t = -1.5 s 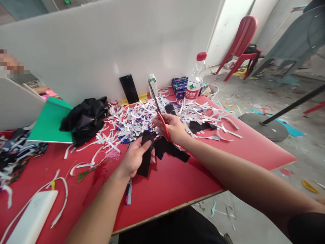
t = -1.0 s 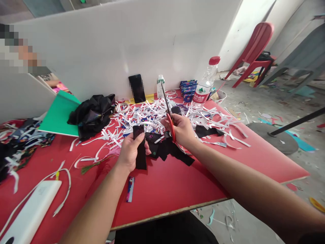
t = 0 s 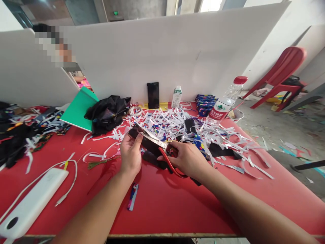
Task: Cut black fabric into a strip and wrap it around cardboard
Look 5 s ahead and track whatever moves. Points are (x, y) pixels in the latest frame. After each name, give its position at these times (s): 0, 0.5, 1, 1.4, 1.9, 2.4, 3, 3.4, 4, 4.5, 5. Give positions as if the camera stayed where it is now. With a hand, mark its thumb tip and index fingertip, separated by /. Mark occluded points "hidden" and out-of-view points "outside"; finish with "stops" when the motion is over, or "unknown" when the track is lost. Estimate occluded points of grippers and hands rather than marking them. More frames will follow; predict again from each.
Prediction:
red-handled scissors: (164, 146) (165, 145) (166, 144) (165, 144) (164, 144) (164, 144) (169, 139) (168, 138) (167, 137) (176, 130) (162, 152)
black fabric strip: (148, 144) (151, 143) (152, 143) (152, 142) (153, 143) (153, 143) (149, 152) (149, 153) (149, 158) (149, 157) (147, 161)
left hand: (143, 132)/(140, 132) (147, 134)/(143, 133) (149, 135)/(145, 134) (150, 135)/(146, 135) (152, 137)/(148, 136) (153, 138)/(149, 137) (156, 138)/(151, 140) (159, 140)/(153, 142) (147, 134)/(148, 147) (146, 133)/(141, 145) unknown
right hand: (158, 155)/(171, 155) (161, 153)/(174, 154) (162, 152)/(173, 153) (162, 152)/(173, 152) (162, 153)/(174, 154) (165, 152)/(173, 151) (165, 144)/(177, 151) (168, 142)/(178, 148) (165, 142)/(172, 147) (177, 141)/(185, 142) (145, 157)/(162, 158)

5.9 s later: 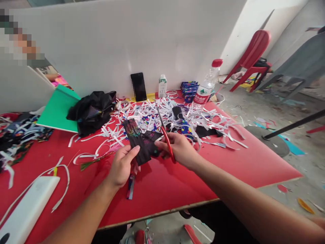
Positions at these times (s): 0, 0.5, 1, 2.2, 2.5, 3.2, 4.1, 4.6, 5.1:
black fabric strip: (136, 141) (133, 139) (142, 142) (145, 153) (150, 159) (145, 167) (135, 147) (128, 150) (131, 154)
left hand: (142, 145)/(141, 156) (148, 153)/(145, 156) (152, 157)/(149, 173) (147, 150)/(153, 158) (154, 156)/(153, 173) (145, 143)/(147, 153) (139, 143)/(137, 140) (133, 142)/(129, 140) unknown
right hand: (153, 143)/(162, 142) (160, 143)/(160, 144) (151, 148)/(158, 166) (145, 157)/(154, 164) (150, 144)/(159, 158) (143, 161)/(145, 165) (148, 169)/(138, 165) unknown

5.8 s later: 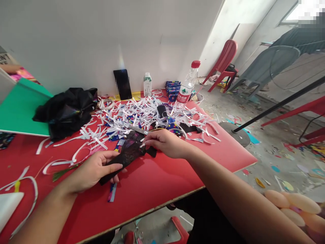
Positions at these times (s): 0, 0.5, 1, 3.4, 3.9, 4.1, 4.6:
black fabric strip: (121, 161) (153, 128) (158, 110) stops
brown cardboard rectangle: hidden hidden hidden (77, 81) (137, 144) (140, 160) (131, 155)
left hand: (126, 165)/(125, 161) (121, 153)/(121, 151) (117, 152)/(119, 152) (63, 82)/(66, 83) (128, 150)/(119, 148) (145, 163)/(142, 160) (125, 154)/(132, 159)
right hand: (145, 142)/(144, 148) (166, 103)/(168, 109) (157, 80)/(160, 78) (145, 150)/(145, 147) (149, 141)/(146, 135) (151, 144)/(145, 140) (169, 156)/(165, 147)

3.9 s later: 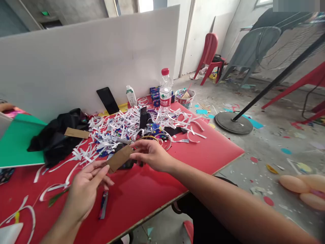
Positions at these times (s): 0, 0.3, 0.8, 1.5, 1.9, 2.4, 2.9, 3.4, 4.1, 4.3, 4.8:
brown cardboard rectangle: (119, 158) (123, 174) (112, 171) (114, 170) (115, 169) (121, 173) (127, 174) (123, 168) (130, 183) (134, 183) (135, 179)
small black fabric scrap: (174, 131) (174, 131) (174, 131) (170, 127) (170, 123) (185, 117) (129, 148) (128, 157) (125, 177) (127, 175) (130, 172)
left hand: (110, 166)/(105, 164) (125, 176)/(128, 173) (104, 172)/(116, 174) unknown
right hand: (128, 155)/(128, 148) (131, 156)/(128, 152) (157, 163)/(152, 155) (165, 131)/(165, 128) (166, 112)/(166, 114) (177, 111)/(176, 104) (130, 141)/(130, 138) (116, 166)/(121, 162) (118, 169)/(127, 167) (122, 165)/(126, 166) (126, 157)/(127, 155)

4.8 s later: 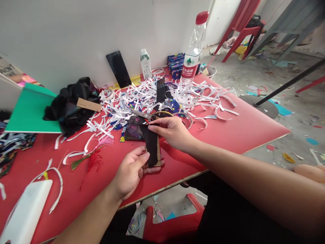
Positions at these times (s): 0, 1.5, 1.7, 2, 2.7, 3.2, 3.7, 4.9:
wide black patterned fabric piece: (135, 129) (135, 129) (135, 129) (135, 129) (135, 129) (142, 127) (137, 138) (158, 154)
brown cardboard rectangle: (157, 150) (40, 75) (56, 93) (92, 113) (79, 103) (139, 138) (105, 134) (159, 156)
brown cardboard rectangle: (89, 105) (89, 105) (89, 105) (84, 117) (86, 113) (86, 117) stops
small black fabric scrap: (151, 144) (165, 119) (164, 118) (164, 118) (193, 99) (195, 104) stops
large crumpled black fabric: (74, 105) (62, 102) stops
left hand: (155, 152)/(157, 151) (47, 74)/(35, 78) (66, 90)/(59, 88) (94, 115)/(91, 112) (89, 105)/(78, 108) (123, 138)/(131, 137) (129, 135)/(118, 137) (162, 163)/(152, 148)
right hand: (147, 128)/(146, 127) (158, 113)/(159, 110) (157, 113)/(159, 111) (158, 112)/(159, 111) (192, 92)/(192, 80) (161, 127)/(164, 127) (156, 121)/(151, 119) (164, 161)/(154, 151)

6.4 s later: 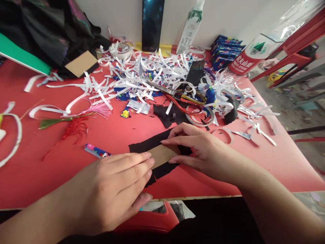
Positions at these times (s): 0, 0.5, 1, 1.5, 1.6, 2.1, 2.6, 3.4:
wide black patterned fabric piece: (157, 155) (170, 153) (171, 150) (165, 152) (165, 155) (142, 151) (127, 143) (127, 143)
brown cardboard rectangle: (159, 155) (167, 153) (167, 151) (164, 153) (164, 155) (151, 154) (147, 136) (141, 154)
left hand: (149, 189)/(154, 175) (158, 177)/(161, 171) (159, 183)/(161, 173) (141, 172)/(160, 169) (143, 166)/(160, 160) (145, 153)/(150, 142) (133, 145)/(146, 143) (141, 159)/(146, 138)
right hand: (170, 156)/(160, 144) (195, 122)/(186, 124) (194, 123)/(187, 122) (170, 160)/(166, 144) (167, 160)/(166, 147) (161, 160)/(154, 149) (165, 126)/(163, 114) (204, 124)/(203, 122)

